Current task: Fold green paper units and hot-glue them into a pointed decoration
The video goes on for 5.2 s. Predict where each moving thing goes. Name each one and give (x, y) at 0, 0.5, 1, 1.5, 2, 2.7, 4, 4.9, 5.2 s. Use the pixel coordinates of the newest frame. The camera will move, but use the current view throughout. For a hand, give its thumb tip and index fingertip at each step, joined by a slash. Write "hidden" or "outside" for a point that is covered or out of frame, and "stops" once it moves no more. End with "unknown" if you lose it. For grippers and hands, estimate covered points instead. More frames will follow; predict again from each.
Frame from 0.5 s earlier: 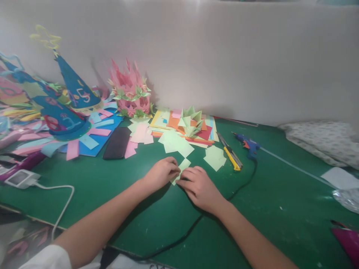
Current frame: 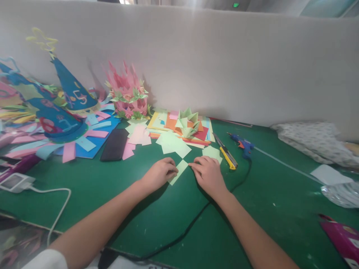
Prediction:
left hand: (176, 173)/(179, 175) (175, 172)/(179, 172) (183, 173)/(182, 161) (181, 174)/(186, 163) (180, 164)/(180, 157) (175, 174)/(176, 170) (172, 175)/(176, 171) (173, 178)/(176, 171) (174, 179)/(176, 171)
right hand: (193, 167)/(188, 168) (179, 189)/(172, 190) (184, 175)/(178, 163) (185, 176)/(177, 166) (188, 175)/(181, 172) (181, 181)/(180, 181) (177, 177)/(179, 181) stops

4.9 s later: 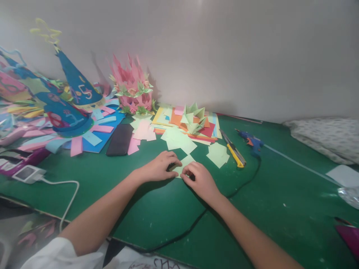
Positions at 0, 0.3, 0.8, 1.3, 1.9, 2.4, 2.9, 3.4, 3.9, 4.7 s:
right hand: (183, 174)/(185, 177) (183, 174)/(184, 177) (183, 174)/(185, 177) (183, 174)/(184, 177) (183, 174)/(184, 177) (189, 181)/(180, 180) (192, 181)/(180, 179) stops

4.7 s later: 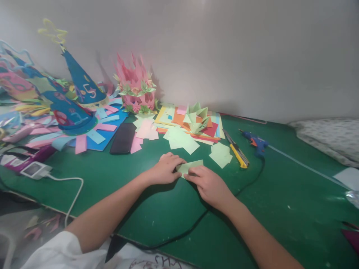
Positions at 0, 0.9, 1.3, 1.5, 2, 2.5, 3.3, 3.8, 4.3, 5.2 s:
light green folding paper square: (190, 169) (191, 173) (193, 175) (193, 174) (195, 176) stops
left hand: (181, 174)/(186, 166) (179, 173)/(190, 165) (185, 168)/(187, 164) (183, 172)/(186, 173) (180, 172)/(186, 173) (180, 172)/(188, 171) (179, 173)/(187, 172) (179, 172)/(188, 172) (179, 171)/(188, 171) (135, 134)/(118, 126)
right hand: (194, 178)/(183, 177) (197, 170)/(190, 165) (196, 170)/(192, 157) (194, 170)/(191, 157) (192, 162)/(189, 163) (192, 162)/(190, 165) (191, 167)/(187, 169) stops

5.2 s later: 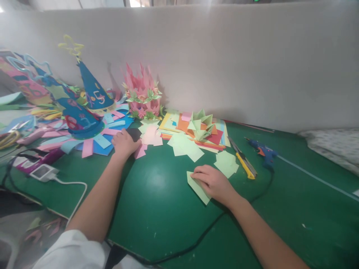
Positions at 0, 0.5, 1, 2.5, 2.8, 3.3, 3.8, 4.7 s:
light green folding paper square: (199, 187) (199, 187) (199, 186) (194, 187) (194, 187) (192, 179) (195, 174) (193, 173)
left hand: (140, 140)/(124, 131) (141, 140)/(127, 132) (133, 139)/(131, 139) (185, 176)/(182, 169) (185, 177)/(183, 173) (188, 182)/(183, 176) (185, 181)/(187, 184) (185, 182)/(190, 185)
right hand: (196, 177)/(190, 179) (196, 177)/(190, 178) (196, 177)/(190, 178) (192, 179)/(184, 177) (192, 179)/(184, 176) (194, 178)/(185, 173) (195, 177)/(192, 176) (193, 179)/(194, 182)

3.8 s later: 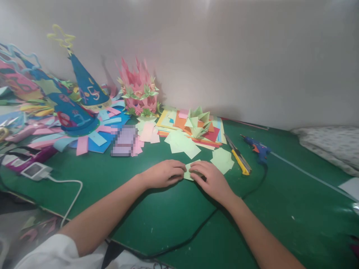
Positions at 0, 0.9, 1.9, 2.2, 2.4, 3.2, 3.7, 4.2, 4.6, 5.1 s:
light green folding paper square: (191, 170) (190, 170) (189, 170) (189, 170) (189, 170) (189, 170) (189, 169) (189, 170) (190, 173) (191, 179)

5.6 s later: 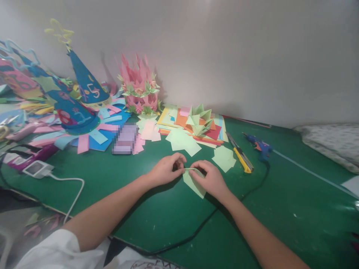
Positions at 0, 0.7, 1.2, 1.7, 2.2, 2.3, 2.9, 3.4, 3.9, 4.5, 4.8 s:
light green folding paper square: (195, 182) (194, 186) (194, 183) (194, 182) (194, 183) (194, 183) (194, 183) (192, 182) (194, 182) (193, 170) (193, 170)
left hand: (184, 171)/(187, 164) (186, 173)/(183, 167) (186, 176)/(185, 177) (184, 177)/(186, 177) (184, 177)/(186, 177) (184, 177)/(186, 177) (184, 174)/(186, 177) (183, 174)/(186, 176) (184, 174)/(188, 174) (180, 174)/(185, 176) (182, 175)/(187, 179)
right hand: (192, 170)/(191, 171) (191, 170)/(188, 175) (192, 169)/(191, 172) (191, 169)/(190, 172) (192, 174)/(189, 174) (193, 174)/(189, 174) (193, 176)/(191, 176) (195, 176)/(190, 176) (202, 176)/(201, 181) (194, 178)/(188, 177) (194, 180)/(187, 179)

